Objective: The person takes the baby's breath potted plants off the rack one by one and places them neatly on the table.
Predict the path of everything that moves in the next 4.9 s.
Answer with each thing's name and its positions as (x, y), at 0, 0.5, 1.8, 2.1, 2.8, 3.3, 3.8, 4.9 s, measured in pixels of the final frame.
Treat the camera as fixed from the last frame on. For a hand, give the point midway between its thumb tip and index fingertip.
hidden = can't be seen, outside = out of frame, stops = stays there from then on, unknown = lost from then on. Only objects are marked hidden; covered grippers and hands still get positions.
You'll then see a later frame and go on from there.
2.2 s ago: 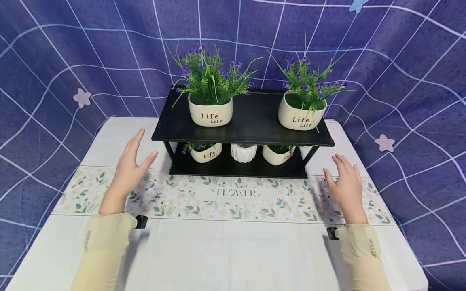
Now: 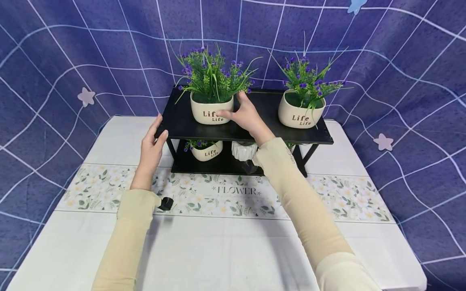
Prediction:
purple flower plant in cream pot: (212, 97) (213, 99) (248, 110) (255, 116) (272, 136) (288, 145) (309, 148) (348, 154)
right hand: (221, 99) (217, 107) (252, 122) (261, 124) (278, 144) (292, 151) (314, 152) (351, 160)

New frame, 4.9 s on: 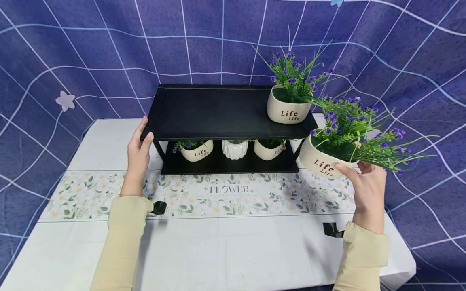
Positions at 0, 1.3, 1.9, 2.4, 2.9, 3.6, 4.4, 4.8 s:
purple flower plant in cream pot: (336, 148) (330, 144) (324, 141) (320, 141) (321, 142) (323, 138) (323, 129) (322, 128)
right hand: (340, 154) (341, 157) (339, 158) (333, 155) (327, 158) (322, 148) (320, 138) (324, 138)

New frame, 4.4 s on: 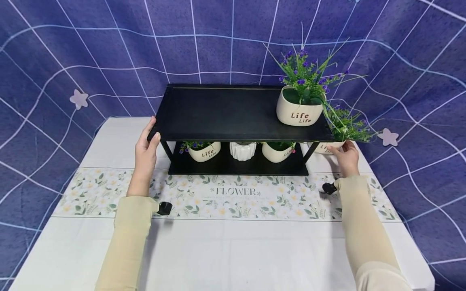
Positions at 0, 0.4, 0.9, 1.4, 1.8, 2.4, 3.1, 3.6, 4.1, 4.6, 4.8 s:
purple flower plant in cream pot: (336, 136) (335, 135) (326, 144) stops
right hand: (332, 141) (336, 140) (360, 138) (367, 109) (341, 99) (318, 99) unknown

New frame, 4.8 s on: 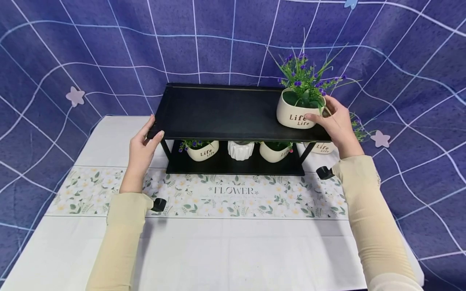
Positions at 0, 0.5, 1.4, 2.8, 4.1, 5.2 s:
purple flower plant in cream pot: (301, 101) (320, 104) (372, 114) (356, 144) (334, 157) (331, 150)
right hand: (309, 103) (326, 110) (373, 125) (361, 154) (340, 164) (339, 157)

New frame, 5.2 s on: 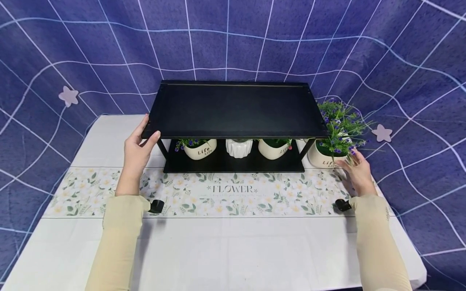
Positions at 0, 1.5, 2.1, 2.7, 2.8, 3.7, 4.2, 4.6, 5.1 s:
left hand: (147, 123) (147, 123) (147, 123) (147, 123) (147, 123) (148, 123) (147, 128) (154, 141) (168, 149)
right hand: (339, 153) (360, 146) (377, 119) (328, 116) (322, 117) (309, 121) stops

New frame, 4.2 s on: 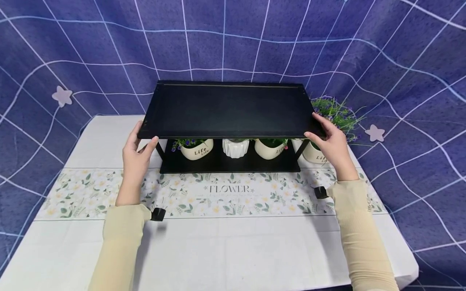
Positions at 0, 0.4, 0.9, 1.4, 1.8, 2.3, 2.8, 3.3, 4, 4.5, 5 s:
purple flower plant in cream pot: (195, 147) (195, 147) (195, 147) (195, 147) (196, 147) (195, 147) (195, 147) (195, 147) (194, 149) (193, 152) (191, 157)
left hand: (143, 128) (150, 141) (165, 149) (176, 146) (180, 144) (182, 144) (181, 143) (184, 141) (185, 147) (182, 151) (180, 159)

